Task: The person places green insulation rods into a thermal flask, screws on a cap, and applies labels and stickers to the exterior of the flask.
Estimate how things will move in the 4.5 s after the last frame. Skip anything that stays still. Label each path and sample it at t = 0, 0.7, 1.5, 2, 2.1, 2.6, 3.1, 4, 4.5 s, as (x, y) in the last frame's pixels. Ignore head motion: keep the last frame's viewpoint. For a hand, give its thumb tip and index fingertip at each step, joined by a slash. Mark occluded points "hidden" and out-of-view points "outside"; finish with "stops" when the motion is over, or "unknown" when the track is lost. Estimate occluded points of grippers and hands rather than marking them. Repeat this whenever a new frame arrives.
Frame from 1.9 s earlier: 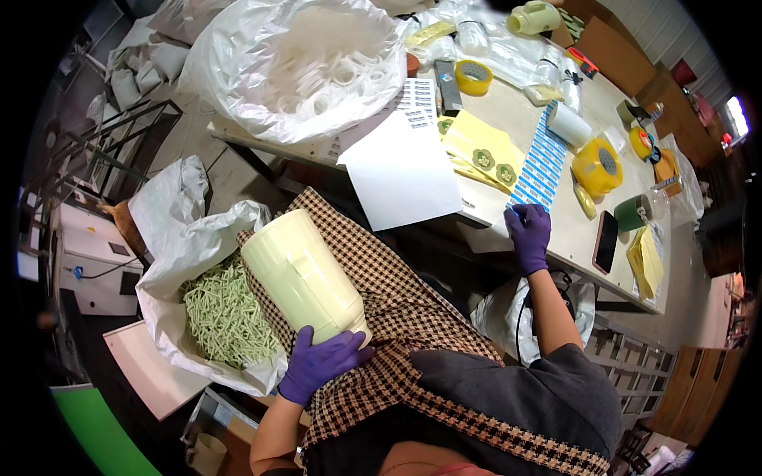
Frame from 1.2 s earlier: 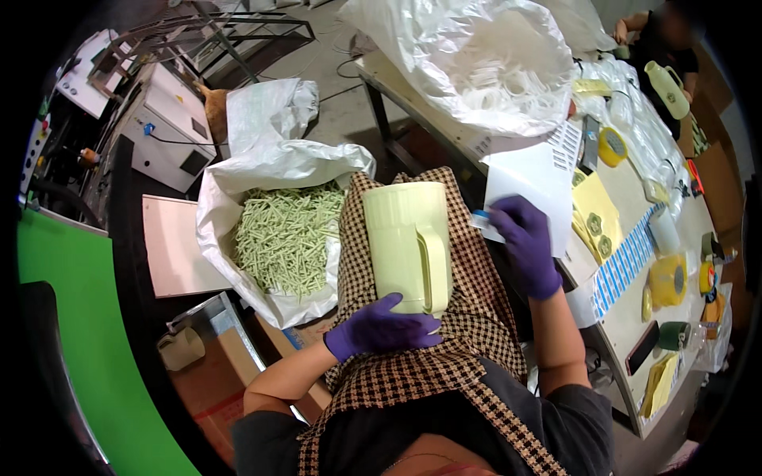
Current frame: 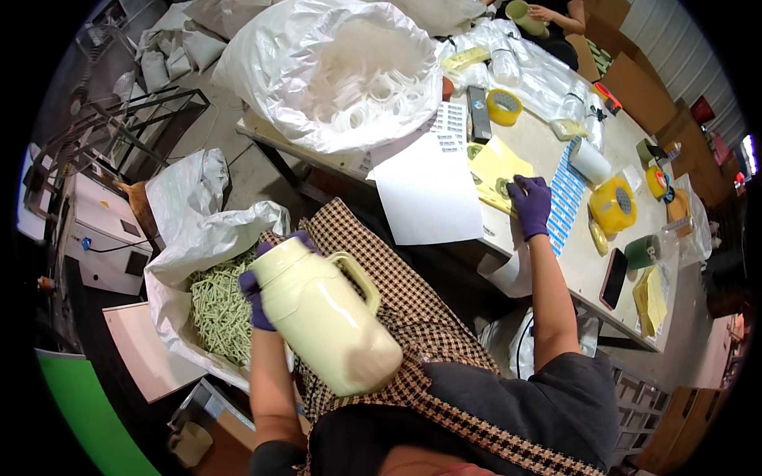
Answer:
pale green thermal flask: (324, 317) (337, 314) (340, 313) (341, 309) (342, 310) (345, 309) (330, 317) (345, 309) (345, 309)
round green sticker: (504, 187) (499, 187) (505, 185) (427, 278) (382, 307) (362, 312) hidden hidden hidden
left hand: (247, 270)/(286, 234) (262, 264)/(308, 234) (264, 264)/(308, 234) (261, 253)/(315, 228) (261, 254)/(314, 227) (265, 254)/(310, 228) (267, 263)/(277, 256) (428, 214)/(410, 165) (422, 222)/(413, 169)
right hand: (509, 186)/(516, 180) (502, 186)/(507, 177) (516, 175)/(507, 176) (421, 259)/(417, 257) (373, 291)/(368, 290) (357, 316)/(349, 293) (419, 308)/(411, 283) (470, 123)/(474, 123) (507, 121)/(510, 130)

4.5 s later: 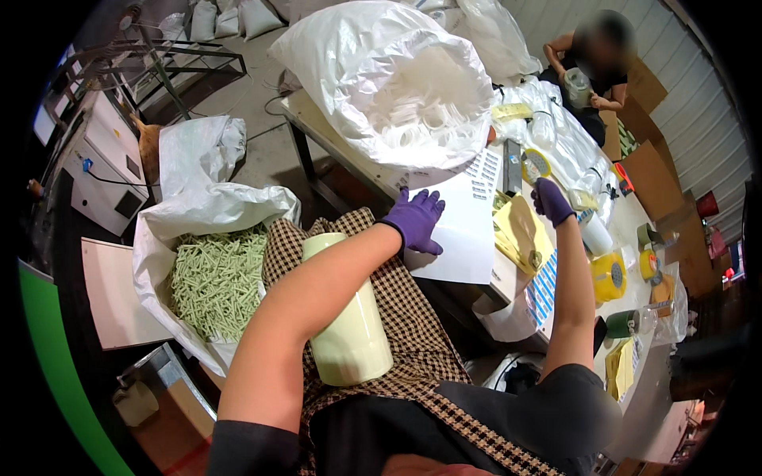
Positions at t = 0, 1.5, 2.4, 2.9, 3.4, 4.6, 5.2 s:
pale green thermal flask: (348, 314) (348, 314) (348, 314) (347, 309) (351, 310) (323, 320) (376, 305)
round green sticker: hidden hidden hidden hidden hidden (337, 344) (400, 335)
small brand name label: hidden hidden hidden (350, 292) (350, 292) hidden (362, 276)
left hand: (439, 252)/(443, 201) (431, 249)/(440, 218) (434, 240)/(440, 218) (315, 255)/(311, 223) (337, 289)/(320, 241) (260, 255)/(293, 252) (332, 220)/(341, 201)
right hand: (537, 181)/(537, 190) (439, 184)/(438, 176) (483, 193)/(483, 175) (376, 308)/(358, 290) (372, 308)/(352, 293) (516, 258)/(521, 241) (436, 249)/(418, 238)

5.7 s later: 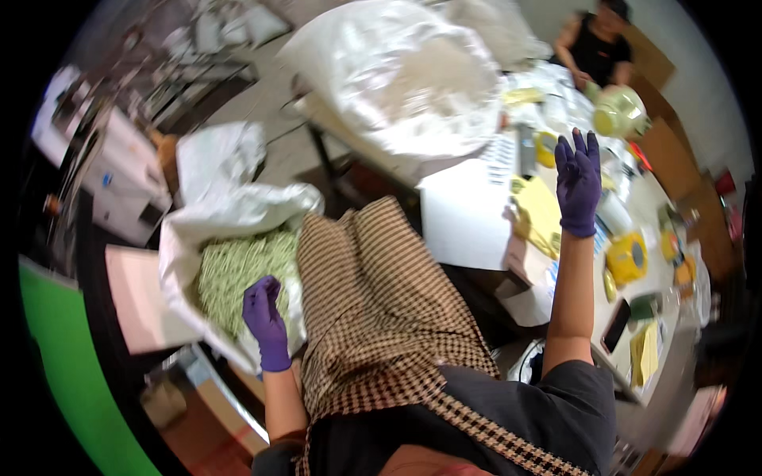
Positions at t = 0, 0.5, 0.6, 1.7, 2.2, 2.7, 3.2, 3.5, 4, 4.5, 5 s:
pale green thermal flask: (163, 405) (163, 405) (163, 405) (163, 405) (208, 410) (245, 326) (319, 325) (307, 331) (307, 311) (263, 348) (264, 330)
pale green plastic rod: hidden hidden hidden hidden hidden (311, 205) (452, 288) (466, 311) (436, 274) (286, 330) (315, 315)
left hand: (259, 291)/(265, 282) (251, 446)/(253, 443) (254, 454)/(253, 453) (183, 451)/(177, 455) (251, 433)/(251, 433) (287, 363)/(280, 340) (280, 335)/(286, 312) (272, 325)/(284, 319) (269, 342)/(273, 312) (335, 358)/(260, 302) (325, 327)/(276, 307)
right hand: (569, 162)/(573, 138) (389, 273)/(373, 268) (386, 275)/(369, 271) (376, 283)/(364, 277) (372, 286)/(356, 281) (365, 267)/(346, 215) (440, 290)/(426, 248) (435, 323)/(443, 260) (427, 269)/(413, 224) (312, 360)/(264, 320) (332, 343)/(302, 328)

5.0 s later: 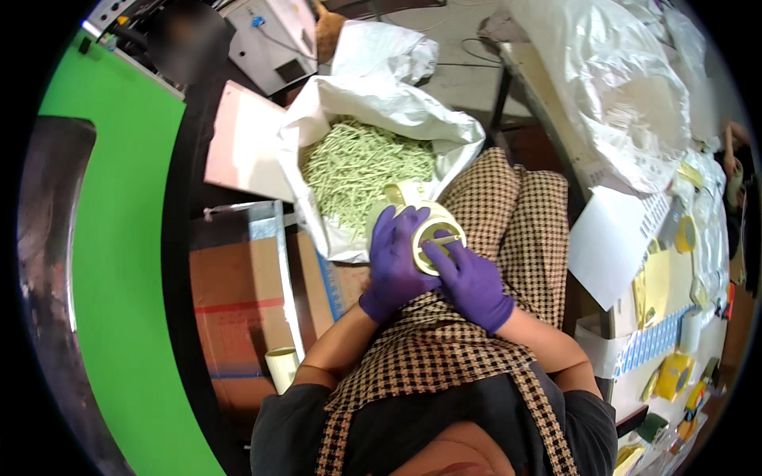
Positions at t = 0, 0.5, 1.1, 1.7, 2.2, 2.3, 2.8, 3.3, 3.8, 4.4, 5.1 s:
pale green thermal flask: (419, 228) (402, 204) (356, 169) (401, 227) (417, 222) (412, 226) (409, 226) (445, 220) (486, 223) (487, 235) (500, 234)
small blue and white label: hidden hidden hidden hidden hidden hidden hidden hidden (621, 341) (577, 247) (534, 186)
translucent white sealing ring: hidden hidden hidden (454, 230) (414, 236) hidden hidden hidden hidden hidden hidden
left hand: (448, 257)/(416, 212) (428, 215)/(395, 160) (377, 197)/(278, 155) (425, 255)/(370, 192) (437, 257)/(401, 195) (440, 258)/(412, 200) (447, 259)/(436, 204) (457, 263)/(467, 222) (470, 313)/(481, 314) (473, 279)/(490, 300) (470, 288)/(496, 298)
right hand: (439, 275)/(425, 245) (445, 257)/(428, 209) (637, 141)/(642, 143) (464, 251)/(467, 242) (431, 254)/(419, 238) (435, 250)/(423, 239) (441, 250)/(434, 241) (534, 287)/(541, 267) (614, 352)/(621, 354) (589, 249)/(587, 246) (550, 187)/(575, 170)

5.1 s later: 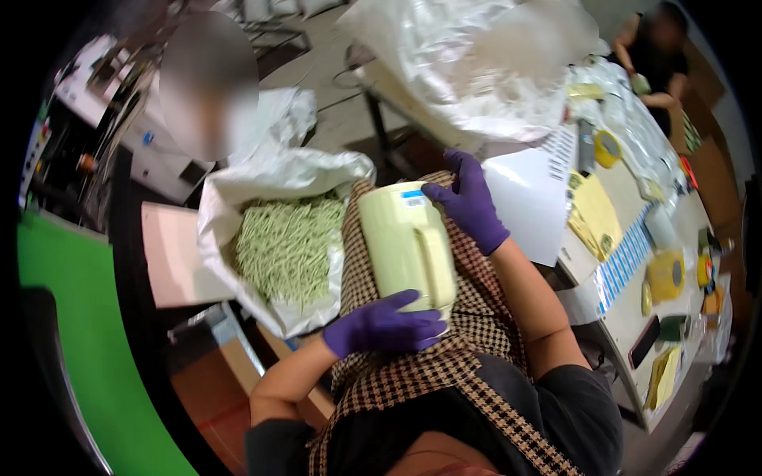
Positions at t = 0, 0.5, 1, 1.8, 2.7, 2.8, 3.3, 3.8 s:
pale green thermal flask: (407, 253) (372, 274) (397, 268) (404, 260) stops
round green sticker: (606, 243) (606, 243) hidden hidden (446, 316) (493, 293) (417, 278) (414, 272)
yellow sticker backing sheet: (596, 214) (596, 214) (587, 208) (426, 272) (402, 301) (359, 266) (337, 278) (444, 317)
left hand: (403, 313)/(429, 312) (314, 195)/(359, 189) (369, 185)/(374, 176) (411, 299)/(408, 270) (385, 276)/(388, 268) (338, 249)/(347, 247) (305, 264)/(311, 281) (429, 310)/(431, 299)
right hand: (427, 190)/(447, 160) (595, 239)/(607, 226) (596, 236)/(600, 236) (444, 270)/(440, 243) (465, 306)/(466, 314) (476, 278)/(481, 278) (423, 265)/(424, 259) (463, 317)/(455, 272)

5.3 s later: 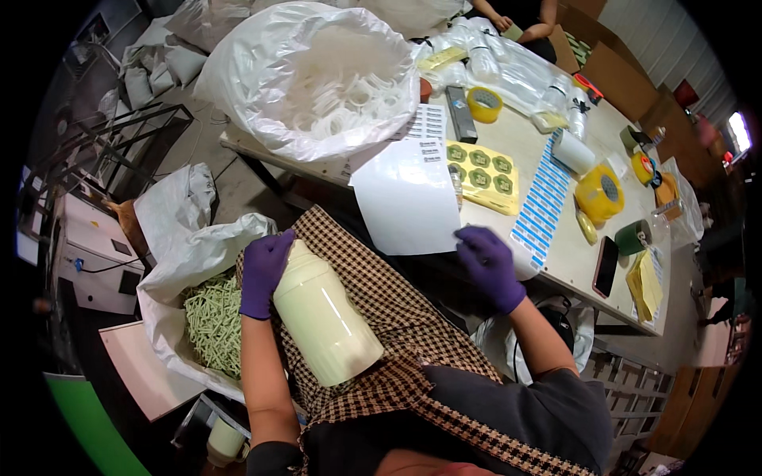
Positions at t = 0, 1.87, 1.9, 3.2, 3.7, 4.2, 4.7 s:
pale green thermal flask: (324, 314) (340, 327) (340, 327) (339, 307) (334, 305) (392, 297) (527, 56)
small brand name label: hidden hidden hidden (310, 301) (311, 292) (414, 303) hidden
small metallic hand tool: (456, 186) hidden hidden hidden hidden (504, 176) hidden
left hand: (288, 238)/(282, 250) (422, 218)/(429, 186) (422, 219)/(429, 186) (275, 300)/(264, 275) (299, 294)/(270, 266) (386, 309)/(370, 251) (240, 349)/(236, 335)
right hand: (460, 248)/(458, 232) (444, 176)/(449, 175) (444, 176)/(450, 176) (335, 310)/(313, 298) (361, 293)/(328, 278) (432, 214)/(422, 186) (527, 121)/(512, 107)

